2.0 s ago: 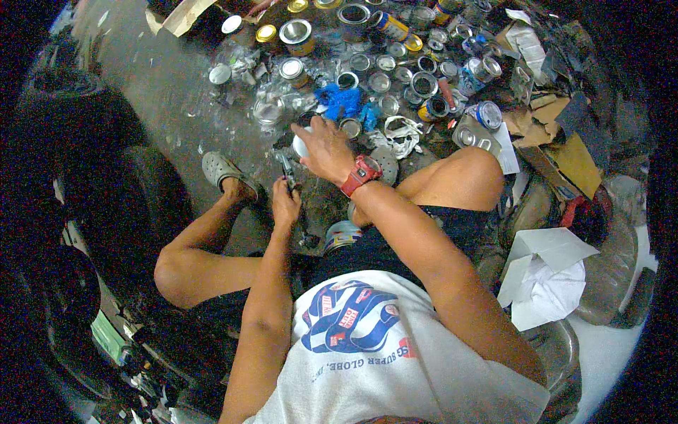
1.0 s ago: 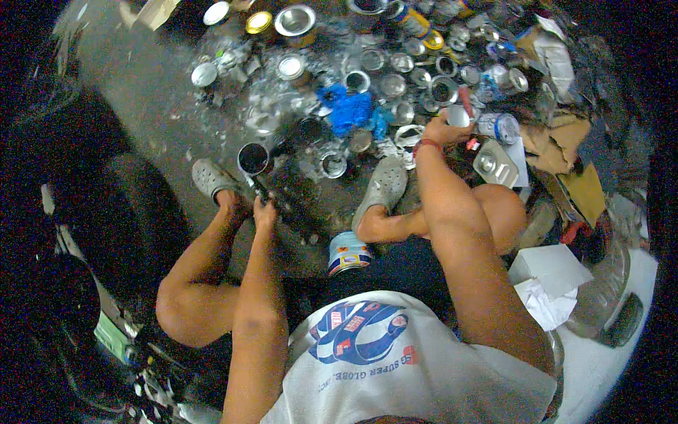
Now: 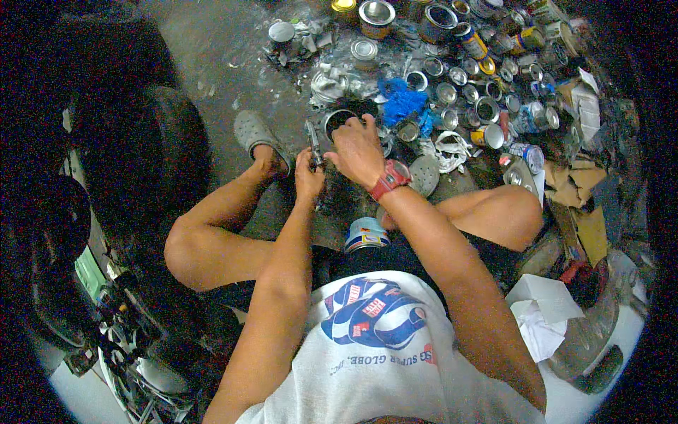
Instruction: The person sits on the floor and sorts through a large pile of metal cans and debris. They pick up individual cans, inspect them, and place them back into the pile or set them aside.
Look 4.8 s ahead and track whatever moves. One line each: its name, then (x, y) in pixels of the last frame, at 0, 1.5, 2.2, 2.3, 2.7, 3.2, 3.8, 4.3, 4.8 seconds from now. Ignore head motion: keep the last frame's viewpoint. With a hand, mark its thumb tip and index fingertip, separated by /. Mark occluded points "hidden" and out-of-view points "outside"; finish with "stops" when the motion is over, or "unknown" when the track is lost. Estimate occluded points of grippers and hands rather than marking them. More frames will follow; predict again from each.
metal spray gun with paint cup: (326, 134) (326, 154) (339, 146) (338, 147) (341, 146) (319, 131) (296, 122) (280, 111) (292, 116)
left hand: (318, 166)/(311, 151) (312, 189)/(303, 176) (321, 183)/(315, 168) (320, 182)/(315, 168) (321, 183)/(316, 163) (306, 162)/(302, 158) (297, 138)/(301, 140) (298, 137)/(311, 141) (298, 140)/(304, 145)
right hand: (330, 155)/(339, 142) (396, 119)/(392, 113) (392, 112)/(384, 100) (391, 111)/(383, 99) (386, 112)/(386, 98) (384, 111)/(383, 95) (365, 126)/(365, 109) (361, 122)/(364, 106) (357, 123)/(359, 111)

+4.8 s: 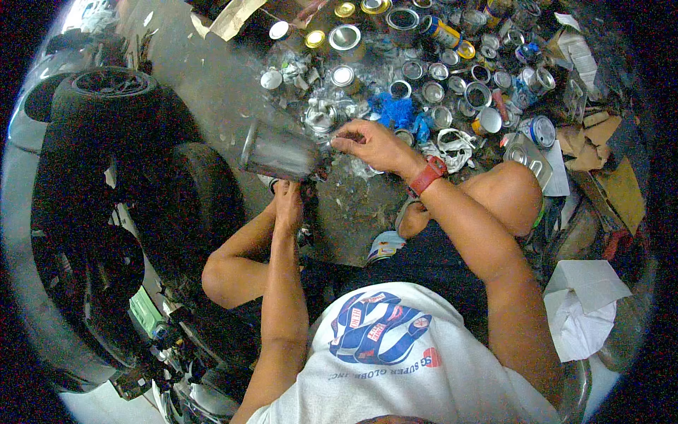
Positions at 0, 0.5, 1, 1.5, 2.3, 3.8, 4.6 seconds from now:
metal spray gun with paint cup: (286, 155) (281, 161) (283, 162) (287, 160) (301, 164) (297, 163) (330, 199)
left hand: (295, 174)/(303, 177) (299, 180)/(305, 182) (300, 182)/(301, 176) (300, 177)/(306, 172) (305, 183)/(308, 180) (307, 180)/(309, 178) (323, 189)/(318, 172)
right hand: (331, 149)/(335, 138) (330, 153)/(333, 140) (337, 158)/(332, 138) (334, 152)/(332, 138) (337, 153)/(340, 146) (336, 145)/(333, 136) (339, 146)/(352, 161)

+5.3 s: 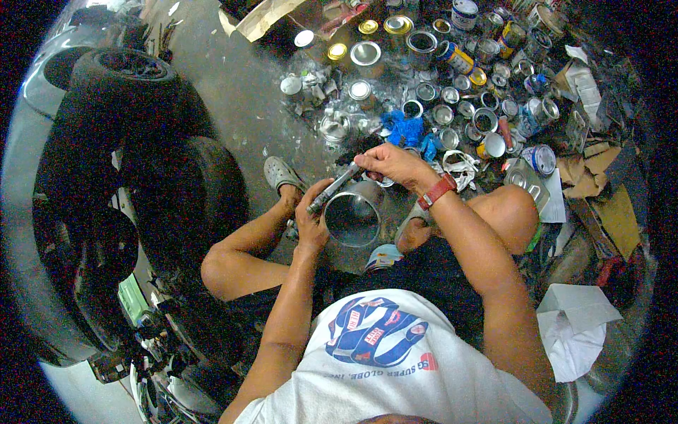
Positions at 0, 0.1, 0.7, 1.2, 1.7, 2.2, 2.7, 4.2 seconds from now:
metal spray gun with paint cup: (346, 209) (348, 210) (310, 172) (313, 176) (341, 181) (331, 179) (317, 159) (309, 144)
left hand: (333, 198)/(328, 182) (336, 199)/(331, 182) (311, 190)/(315, 200) (323, 194)/(322, 207) (339, 194)/(333, 195) (332, 192)/(330, 198) (321, 172)/(317, 180) (338, 189)/(312, 192)
right hand: (354, 160)/(365, 176) (355, 162)/(366, 179) (396, 132)/(415, 128) (381, 167)/(392, 168) (384, 175)/(388, 172) (386, 173)/(391, 170) (386, 177)/(388, 175) (386, 177)/(386, 174)

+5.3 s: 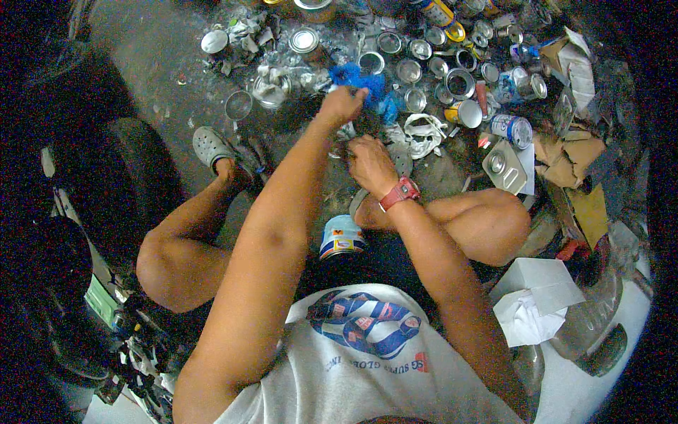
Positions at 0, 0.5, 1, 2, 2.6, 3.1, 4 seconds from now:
blue mesh straining cloth: (358, 83) (351, 81) (351, 81) (338, 72) (334, 39) (351, 20) outside
left hand: (368, 89)/(355, 92) (332, 85)/(328, 78) (330, 81)/(327, 78) (316, 43)/(311, 42) (325, 11)/(319, 7) outside outside
right hand: (350, 153)/(349, 152) (338, 146)/(338, 145) (358, 138)/(355, 129) (373, 143)/(356, 122) (384, 107)/(391, 88) outside outside

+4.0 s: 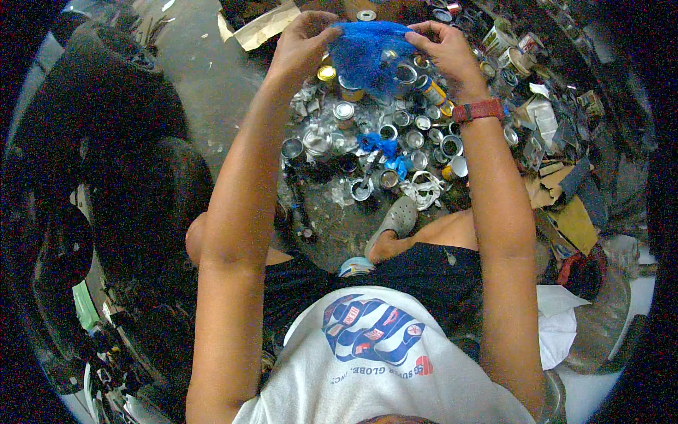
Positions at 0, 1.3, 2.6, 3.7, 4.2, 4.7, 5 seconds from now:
blue mesh straining cloth: (371, 55) (287, 101) (290, 185) (286, 154) (283, 151) stops
left hand: (339, 27)/(337, 26) (263, 113)/(269, 92) (278, 183)/(272, 163) (291, 160)/(275, 144) (294, 161)/(272, 140) stops
right hand: (403, 35)/(405, 29) (301, 94)/(288, 67) (299, 179)/(301, 161) (294, 165)/(300, 142) (305, 175)/(313, 152) (291, 145)/(295, 139) (298, 133)/(301, 133)

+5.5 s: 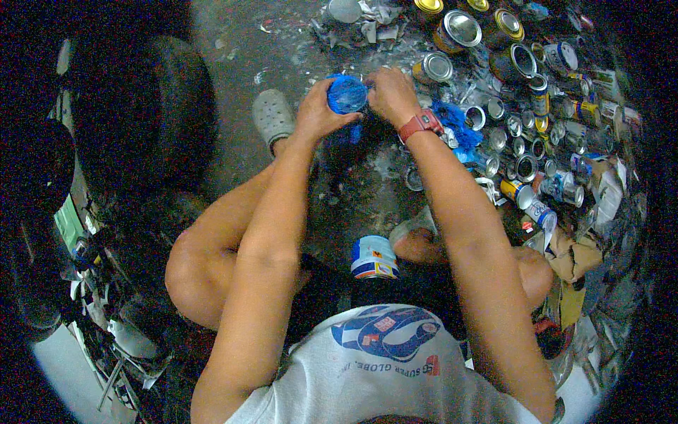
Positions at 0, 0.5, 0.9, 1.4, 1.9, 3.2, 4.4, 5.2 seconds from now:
metal spray gun with paint cup: (346, 102) (344, 102) (343, 105) (347, 142) (360, 169) (357, 175) (362, 169) (361, 167)
blue mesh straining cloth: (346, 95) (344, 95) (343, 97) (346, 134) (359, 161) (357, 166) (362, 161) (361, 159)
flat metal stirring stick: hidden hidden (426, 181) (423, 183) (425, 179) (423, 175) (436, 171) (457, 179)
left hand: (359, 114)/(337, 77) (352, 112)/(329, 77) (351, 114)/(331, 79) (355, 154)/(334, 116) (363, 180)/(346, 144) (362, 185)/(345, 150) (367, 181)/(349, 146) (367, 178)/(347, 145)
right hand: (375, 88)/(372, 82) (445, 171)/(450, 172) (431, 186)/(433, 180) (427, 187)/(428, 181) (429, 181)/(430, 176) (425, 176)/(427, 172) (457, 169)/(447, 168) (503, 182)/(490, 179)

